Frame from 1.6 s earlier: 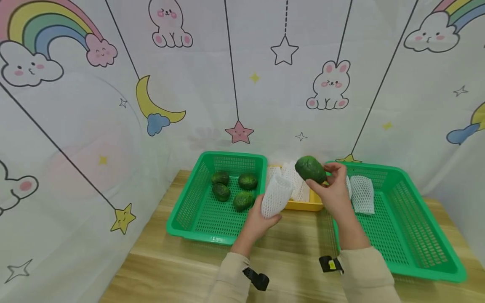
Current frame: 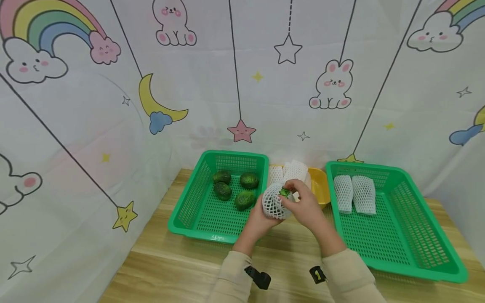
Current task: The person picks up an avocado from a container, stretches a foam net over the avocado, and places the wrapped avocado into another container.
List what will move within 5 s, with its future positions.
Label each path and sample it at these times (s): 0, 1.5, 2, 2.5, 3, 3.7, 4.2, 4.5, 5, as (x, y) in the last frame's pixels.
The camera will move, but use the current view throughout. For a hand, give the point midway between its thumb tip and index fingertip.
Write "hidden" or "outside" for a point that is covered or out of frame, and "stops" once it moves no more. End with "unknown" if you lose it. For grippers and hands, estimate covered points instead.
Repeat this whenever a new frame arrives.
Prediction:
white foam net: (275, 203) hidden (386, 190) (386, 195) stops
green avocado: (246, 199) (246, 199) (246, 199) (246, 199) (246, 199) (250, 180) (266, 189) (290, 201) (298, 232)
left hand: (273, 202) (275, 199) (275, 203) (265, 178) (243, 188) (248, 181) (264, 184) (284, 199) (294, 226)

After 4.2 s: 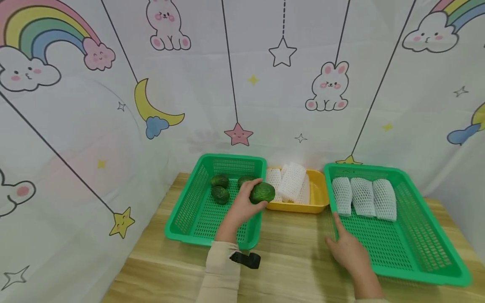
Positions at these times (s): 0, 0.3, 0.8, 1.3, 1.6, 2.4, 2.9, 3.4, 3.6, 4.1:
green avocado: (262, 193) (287, 205) (297, 236) (294, 238) (294, 238) (294, 238) (294, 238) (294, 238) (294, 238) (292, 231)
white foam net: (293, 182) (293, 182) (293, 182) (293, 182) (293, 176) (289, 180) (283, 191) (286, 198) (277, 198) (271, 197)
left hand: (260, 188) (281, 203) (292, 230) (261, 211) (259, 211) (259, 211) (263, 203) (275, 202) (274, 203) (272, 205)
right hand: (325, 222) (325, 222) (326, 222) (303, 191) (289, 182) (290, 182) (285, 195) (291, 202) (291, 202) (287, 224)

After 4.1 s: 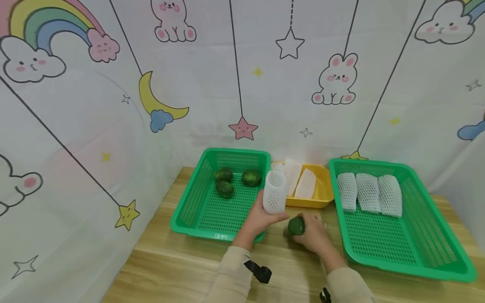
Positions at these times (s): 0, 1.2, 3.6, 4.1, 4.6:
green avocado: (296, 226) (280, 191) hidden hidden hidden
white foam net: (275, 192) (271, 200) (350, 210) (355, 208) (355, 208)
left hand: (276, 199) (275, 197) (278, 198) (277, 199) (232, 171)
right hand: (291, 219) (276, 189) (349, 202) (341, 189) (332, 213)

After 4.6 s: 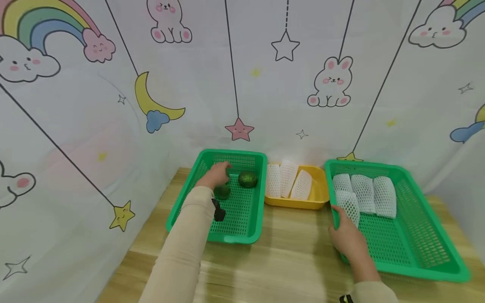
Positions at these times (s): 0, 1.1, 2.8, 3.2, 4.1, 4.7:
green avocado: (223, 191) (246, 178) (296, 228) stops
white foam net: (274, 180) (274, 180) (274, 180) (272, 180) (284, 214) (283, 199)
left hand: (229, 172) (240, 176) (258, 208) (257, 212) (280, 214) (280, 206)
right hand: (327, 214) (327, 215) (306, 197) (272, 189) (294, 212) (292, 201)

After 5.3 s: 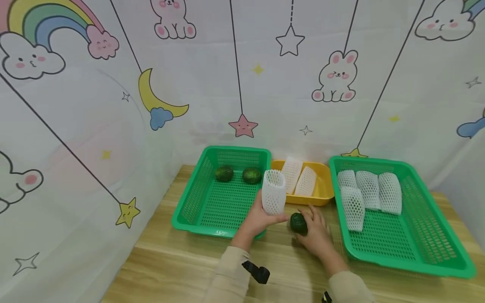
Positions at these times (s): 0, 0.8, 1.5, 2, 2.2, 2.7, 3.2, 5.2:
green avocado: (299, 224) (282, 176) (279, 187) (282, 187) (280, 191) (280, 190) (278, 194) hidden
white foam net: (274, 192) (275, 199) (273, 202) (276, 201) (274, 203) (277, 204) (275, 210) (376, 209)
left hand: (274, 199) (275, 202) (277, 202) (277, 201) (277, 201) (278, 200) (273, 196) (261, 216)
right hand: (292, 219) (285, 171) (277, 185) (278, 186) (277, 189) (276, 187) (274, 191) (377, 206)

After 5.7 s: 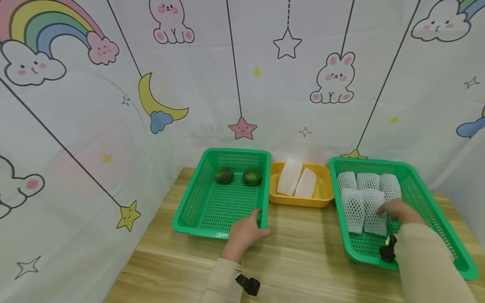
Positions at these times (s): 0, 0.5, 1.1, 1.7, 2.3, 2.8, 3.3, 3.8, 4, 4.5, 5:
green avocado: (224, 176) (224, 176) (227, 176) (228, 184) (254, 181) (297, 196) (302, 226) stops

